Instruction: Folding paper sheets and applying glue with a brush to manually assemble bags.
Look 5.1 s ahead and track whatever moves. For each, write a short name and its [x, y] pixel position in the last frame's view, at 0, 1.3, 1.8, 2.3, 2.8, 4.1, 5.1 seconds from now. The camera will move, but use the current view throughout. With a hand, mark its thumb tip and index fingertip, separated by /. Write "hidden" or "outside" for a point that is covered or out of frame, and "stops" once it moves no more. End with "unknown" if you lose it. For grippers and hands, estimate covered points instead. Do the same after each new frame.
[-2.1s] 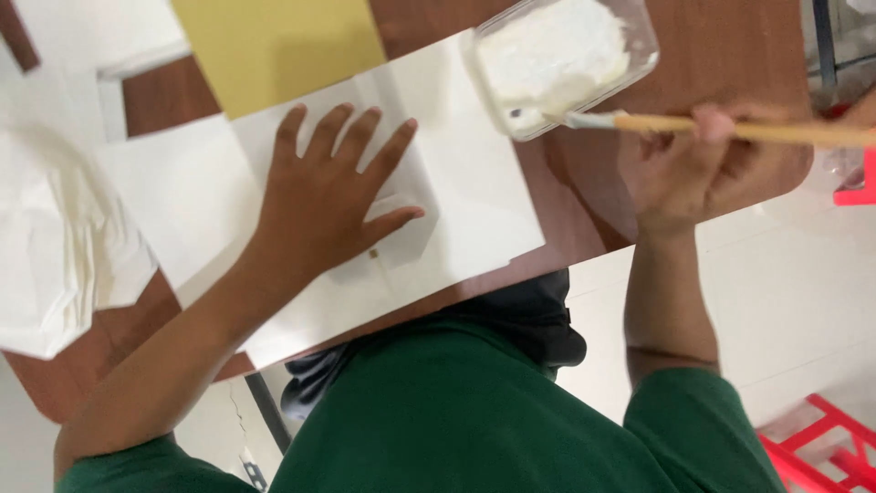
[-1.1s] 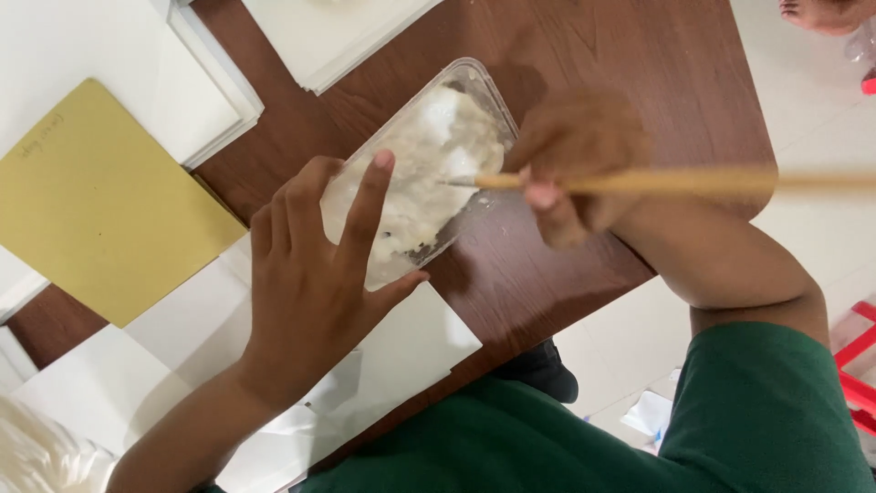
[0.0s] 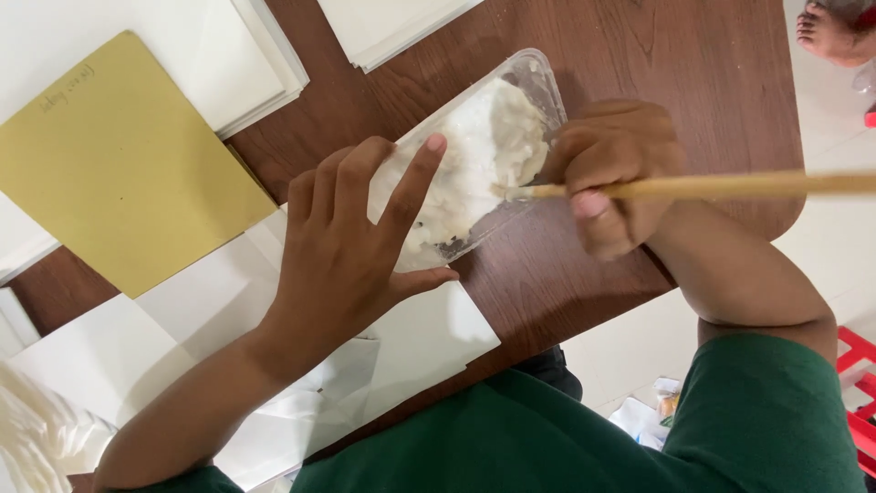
wooden glue brush: [698, 186] outside outside outside outside outside outside
clear plastic glue tub: [458, 164] [459, 206] stops
left hand: [472, 276]/[432, 147] [303, 390]/[294, 330] [323, 345]/[300, 302] [322, 354]/[291, 308] [327, 355]/[286, 305] stops
right hand: [578, 192]/[577, 200] [479, 486]/[468, 440] outside/[413, 479] outside/[425, 456] [393, 474]/[400, 447] [404, 471]/[413, 448] [391, 467]/[398, 434]

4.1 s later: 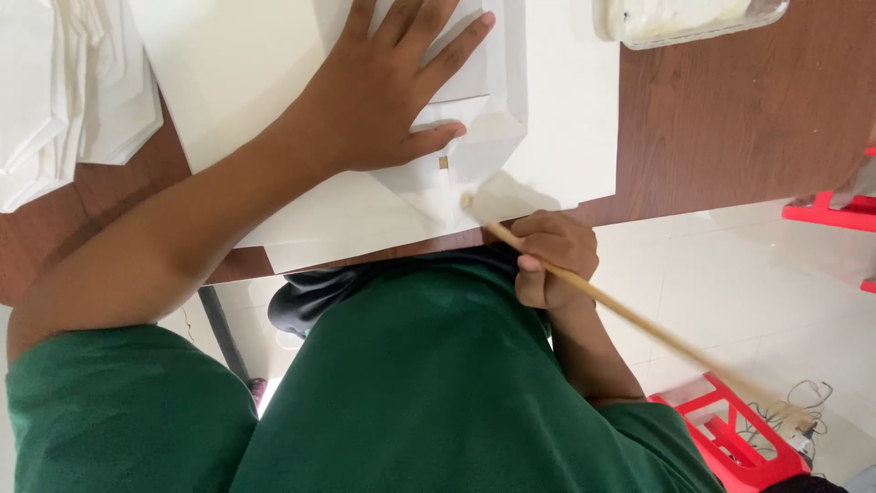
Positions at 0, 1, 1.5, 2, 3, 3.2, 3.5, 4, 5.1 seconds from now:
wooden glue brush: [630, 315] [607, 314] [595, 279] [607, 268] [754, 247] [860, 290] [814, 246] outside outside
left hand: [462, 124]/[485, 16] [462, 126]/[482, 21] [461, 127]/[485, 24] [463, 127]/[488, 22] [540, 205]/[557, 190] [536, 214]/[553, 209] [501, 163]/[528, 186] [596, 65]/[603, 97] outside
right hand: [529, 253]/[523, 248] [519, 243]/[513, 230] [510, 234]/[495, 223] [519, 233]/[510, 228] [556, 210]/[584, 202] [527, 221]/[542, 203] [623, 189]/[614, 170] [761, 111]/[765, 119] outside

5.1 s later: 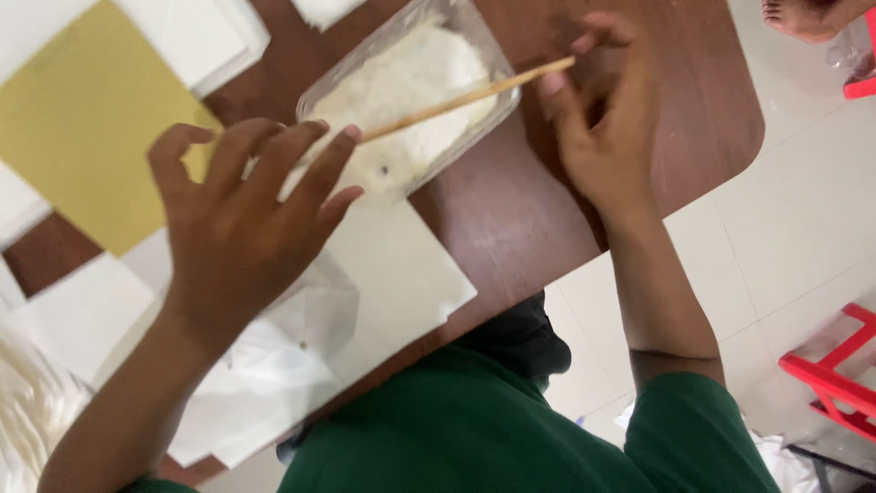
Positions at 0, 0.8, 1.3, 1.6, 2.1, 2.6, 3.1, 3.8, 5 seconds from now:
white paper bag: [253, 315] [254, 294] [242, 306] [244, 303] [240, 304] [235, 302] [232, 289] [222, 293] [223, 283]
left hand: [362, 162]/[341, 136] [264, 320]/[279, 327] [256, 327]/[278, 323] [253, 326]/[278, 322] [252, 326]/[271, 332] [303, 358]/[273, 332] [287, 344]/[274, 332] [298, 388]/[270, 332] [283, 345]/[267, 350]
right hand: [547, 70]/[585, 23] [345, 391]/[339, 392] [310, 404]/[319, 383] [322, 395]/[330, 394] [334, 395]/[344, 394] [326, 399]/[336, 378] [342, 374]/[349, 357] [296, 344]/[306, 339] [296, 327]/[317, 325]

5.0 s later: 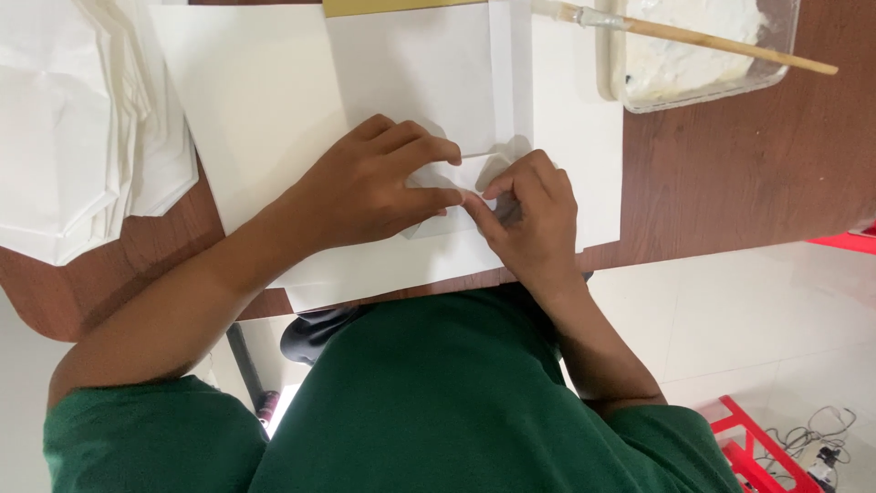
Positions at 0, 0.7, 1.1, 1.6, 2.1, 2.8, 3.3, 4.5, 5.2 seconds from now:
white paper bag: [438, 103] [434, 102] [432, 100] [427, 101] [434, 116] [436, 122] [453, 120] [332, 234] [383, 281]
yellow cardboard template: [404, 5] [404, 5] [404, 5] [404, 5] [404, 5] [404, 5] [404, 5] [40, 267] [9, 301]
left hand: [458, 197]/[447, 194] [441, 231]/[449, 202] [428, 240]/[446, 202] [447, 222]/[446, 189] [454, 241]/[460, 210] [460, 245]/[455, 194] [463, 253]/[470, 168] [97, 346]/[124, 303] outside
right hand: [460, 190]/[491, 195] [445, 209]/[492, 150] [437, 220]/[478, 144] [435, 202]/[470, 149] [491, 189]/[490, 217] [522, 189]/[549, 168] [497, 216]/[555, 181] [473, 285]/[485, 298] [510, 300]/[517, 297]

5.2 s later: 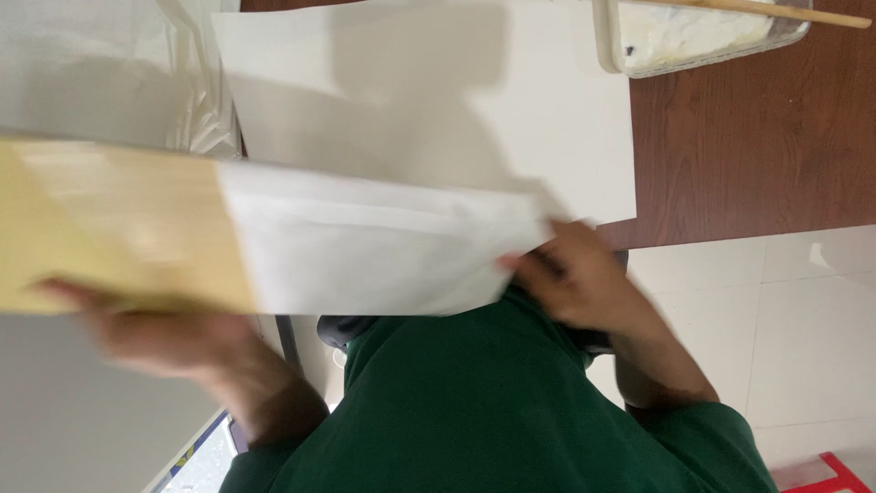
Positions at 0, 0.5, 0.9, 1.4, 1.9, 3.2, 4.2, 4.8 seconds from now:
clear plastic glue tub: [706, 27] [706, 27] [706, 27] [706, 27] [706, 27] [706, 27] [706, 27] outside
white paper bag: [383, 240] [774, 35] [747, 19] [353, 91] [156, 99] [90, 96] stops
yellow cardboard template: [89, 226] [254, 112] [417, 77] [427, 48] [427, 48] [419, 72] [427, 65] [413, 62]
left hand: [56, 283]/[54, 223] [162, 143]/[61, 183] [355, 77]/outside [358, 250]/[373, 251] [158, 223]/[205, 217] [329, 188]/[265, 130] [478, 182]/[470, 135] [654, 91]/outside
right hand: [505, 262]/[513, 262] [724, 163]/[702, 197] [658, 189]/[644, 203] [483, 244]/[457, 197] [465, 110]/[446, 120] [497, 214]/[483, 205] outside outside

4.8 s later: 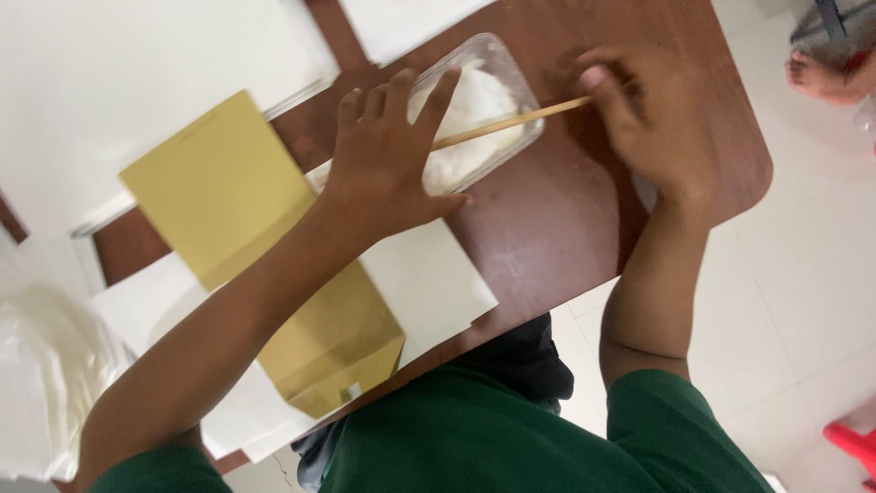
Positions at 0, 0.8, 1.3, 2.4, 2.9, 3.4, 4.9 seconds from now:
wooden glue brush: [458, 137] [549, 151] [514, 156] stops
clear plastic glue tub: [463, 120] [551, 134] [528, 146] stops
yellow cardboard template: [267, 253] [267, 253] [267, 253] [292, 233] [337, 189] [343, 189] [353, 200]
flat white paper sheet: [294, 308] [294, 308] [294, 308] [294, 308] [274, 303] [275, 292] [293, 278]
left hand: [464, 203]/[450, 73] [452, 236]/[501, 127] [198, 393]/[133, 378] [226, 390]/[143, 382] [173, 418]/[99, 435] [166, 419]/[119, 419] [247, 409]/[190, 383]
right hand: [590, 67]/[575, 68] [628, 97]/[632, 105] [695, 179]/[665, 208] [351, 316]/[385, 287] [396, 288]/[433, 263] [395, 299]/[436, 278] [397, 294]/[428, 286]

